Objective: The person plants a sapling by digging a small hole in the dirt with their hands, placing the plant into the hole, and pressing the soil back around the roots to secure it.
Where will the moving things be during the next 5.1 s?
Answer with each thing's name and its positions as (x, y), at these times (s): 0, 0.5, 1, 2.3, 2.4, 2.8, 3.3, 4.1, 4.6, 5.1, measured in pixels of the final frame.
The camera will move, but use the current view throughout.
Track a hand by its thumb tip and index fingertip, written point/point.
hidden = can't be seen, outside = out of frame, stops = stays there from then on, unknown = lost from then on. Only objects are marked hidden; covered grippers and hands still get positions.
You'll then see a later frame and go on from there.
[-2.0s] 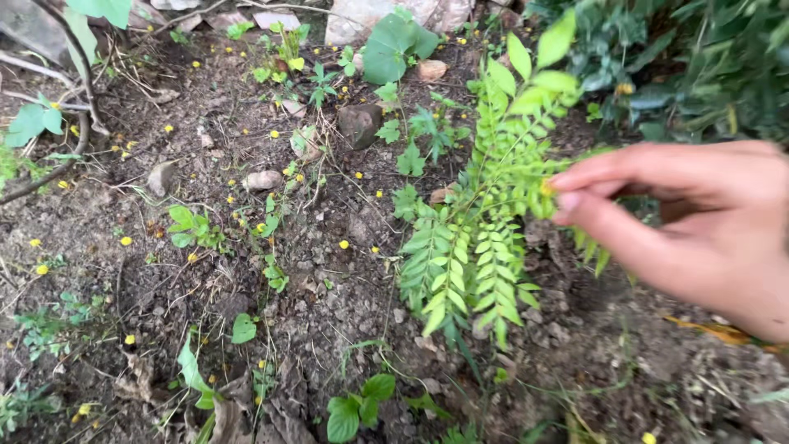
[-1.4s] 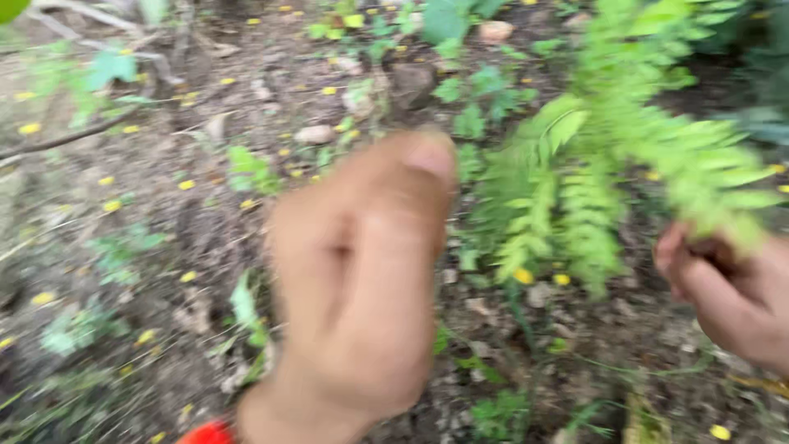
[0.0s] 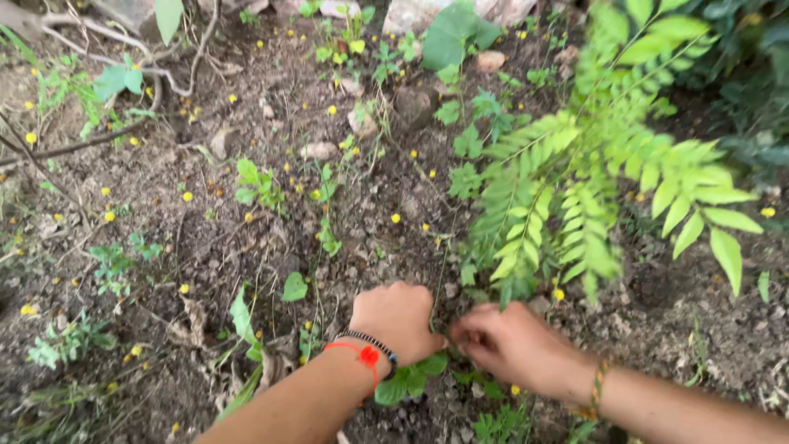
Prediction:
broad-leaved green weed bunch: (409, 377) (404, 385) hidden (396, 344) (423, 304) (492, 333) (454, 413) (484, 317) (492, 316) (496, 293)
left hand: (443, 342)/(422, 322) (411, 367)/(400, 342) (411, 360)/(412, 353) (416, 332)/(394, 324) (427, 294)/(403, 310) (456, 293)/(441, 310) (457, 303)/(446, 314) (416, 321)/(439, 316) (431, 323)/(433, 322) (443, 270)/(448, 257)
right hand: (468, 350)/(457, 338) (458, 343)/(454, 330) (454, 346)/(445, 332) (443, 343)/(436, 339) (467, 334)/(460, 330) (517, 381)/(502, 357) (520, 434)/(489, 419) (528, 320)/(500, 306) (525, 300)/(506, 281) (526, 289)/(519, 276)

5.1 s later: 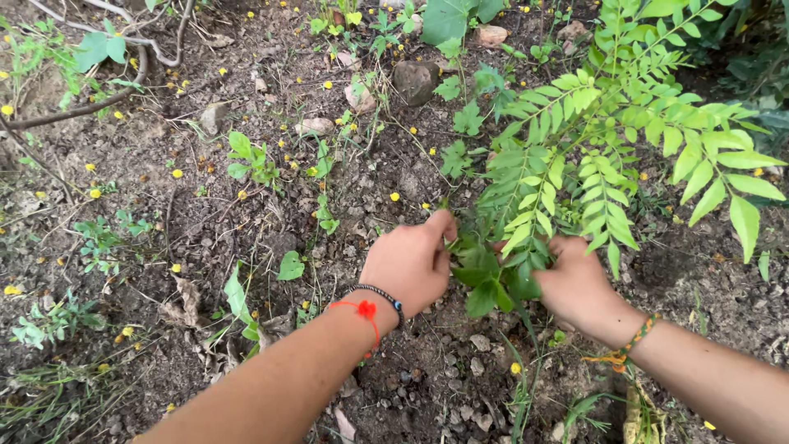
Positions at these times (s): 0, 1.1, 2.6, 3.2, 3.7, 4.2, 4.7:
broad-leaved green weed bunch: (493, 277) (493, 222) (527, 11) (557, 34) outside (443, 183) (600, 18)
thin vine with lobed leaves: (467, 120) (435, 114) (400, 31) (368, 81) (385, 82) stops
left hand: (440, 255)/(445, 241) (340, 227)/(335, 223) (347, 38)/(338, 52) (236, 196)/(234, 195) (353, 229)/(343, 218) (360, 295)/(344, 274) (352, 291)/(335, 277)
right hand: (523, 274)/(516, 261) (521, 184)/(489, 172) outside (564, 23)/(544, 5) outside (430, 175)/(428, 158) (616, 7)/outside

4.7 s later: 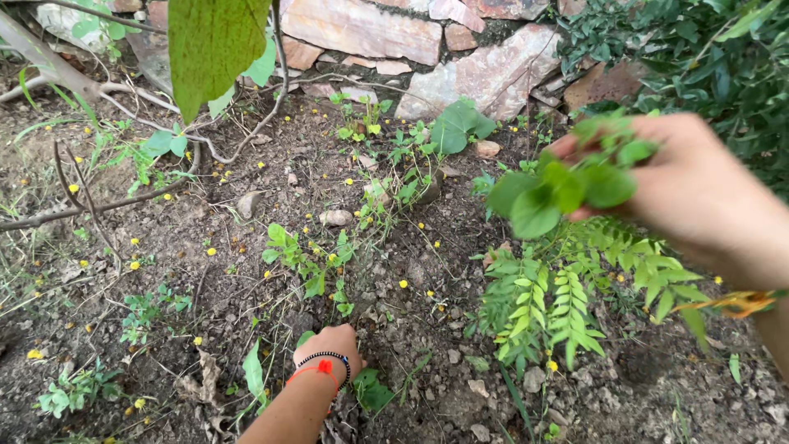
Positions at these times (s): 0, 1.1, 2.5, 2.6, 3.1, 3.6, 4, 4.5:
broad-leaved green weed bunch: (567, 183) (597, 161) (679, 343) (665, 386) (609, 401) outside outside outside
left hand: (363, 367)/(347, 352) (403, 361)/(397, 348) (523, 426)/(504, 421) outside/(513, 427) outside outside outside outside
right hand: (576, 179)/(552, 162) (615, 154)/(598, 145) (672, 324)/(638, 312) (675, 390)/(629, 368) (624, 404)/(610, 404) unknown

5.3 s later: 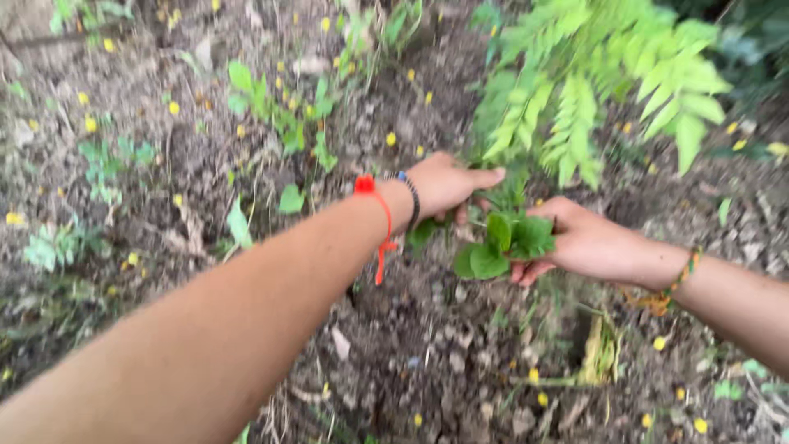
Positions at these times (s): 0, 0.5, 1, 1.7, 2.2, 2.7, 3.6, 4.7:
broad-leaved green weed bunch: (502, 243) (522, 136) (535, 164) (399, 325) (346, 359) hidden hidden hidden
light green feathery sapling: (586, 74) (586, 74) (586, 74) (586, 74) (586, 74) (586, 74) outside (544, 3)
left hand: (501, 177)/(481, 204) (478, 102)/(495, 131) (517, 104)/(494, 117) (457, 131)/(442, 148) (453, 135)/(440, 150) (458, 147)/(443, 158) (537, 92)/(524, 32) (519, 69)/(504, 42)
right hand: (517, 248)/(505, 256) (490, 154)/(484, 160) (523, 168)/(518, 147) (421, 313)/(424, 308) (371, 367)/(371, 351) (366, 393)/(330, 395) (567, 180)/(563, 173) (514, 195)/(524, 182)

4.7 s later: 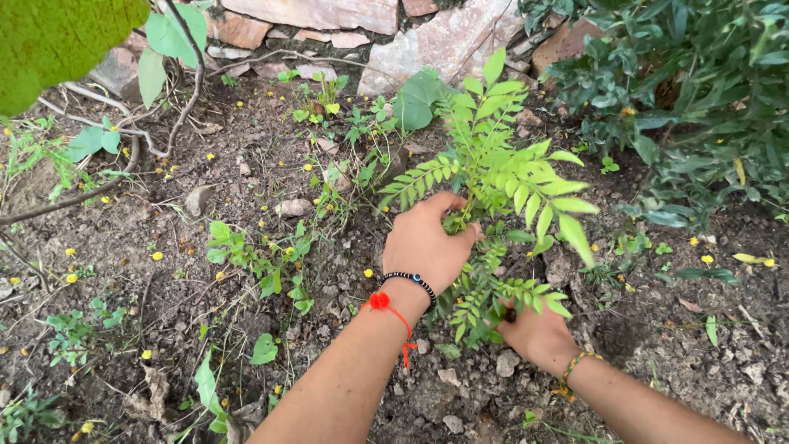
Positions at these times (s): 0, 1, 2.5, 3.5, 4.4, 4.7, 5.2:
right hand: (497, 323)/(506, 308) (530, 303)/(525, 294) (516, 291)/(511, 286) (488, 334)/(511, 333) (485, 324)/(508, 327) (474, 346)/(487, 335) (470, 349)/(483, 335)

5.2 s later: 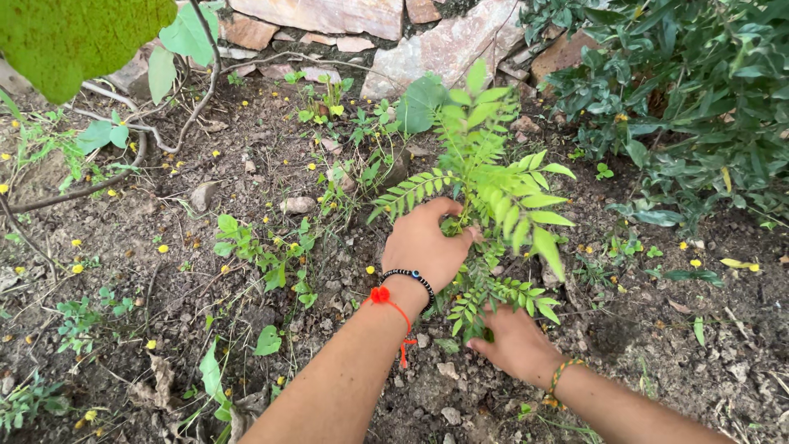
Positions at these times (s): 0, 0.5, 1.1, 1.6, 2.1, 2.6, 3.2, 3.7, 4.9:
light green feathery sapling: (477, 195) (478, 195) (477, 194) (479, 196) (477, 195) (433, 196) (434, 189) (434, 188) (455, 189)
left hand: (475, 233)/(459, 211) (477, 233)/(458, 212) (475, 230)/(458, 210) (479, 233)/(459, 211) (475, 233)/(458, 210) (449, 231)/(436, 213) (450, 229)/(438, 207) (453, 230)/(441, 206) (460, 229)/(443, 207)
right hand: (469, 345)/(483, 332) (475, 341)/(484, 323) (508, 305)/(517, 310) (509, 319)/(510, 310) (508, 309)/(518, 313) (549, 270)/(539, 267) (516, 303)/(519, 296) (514, 300)/(520, 300) (487, 307)/(479, 300)

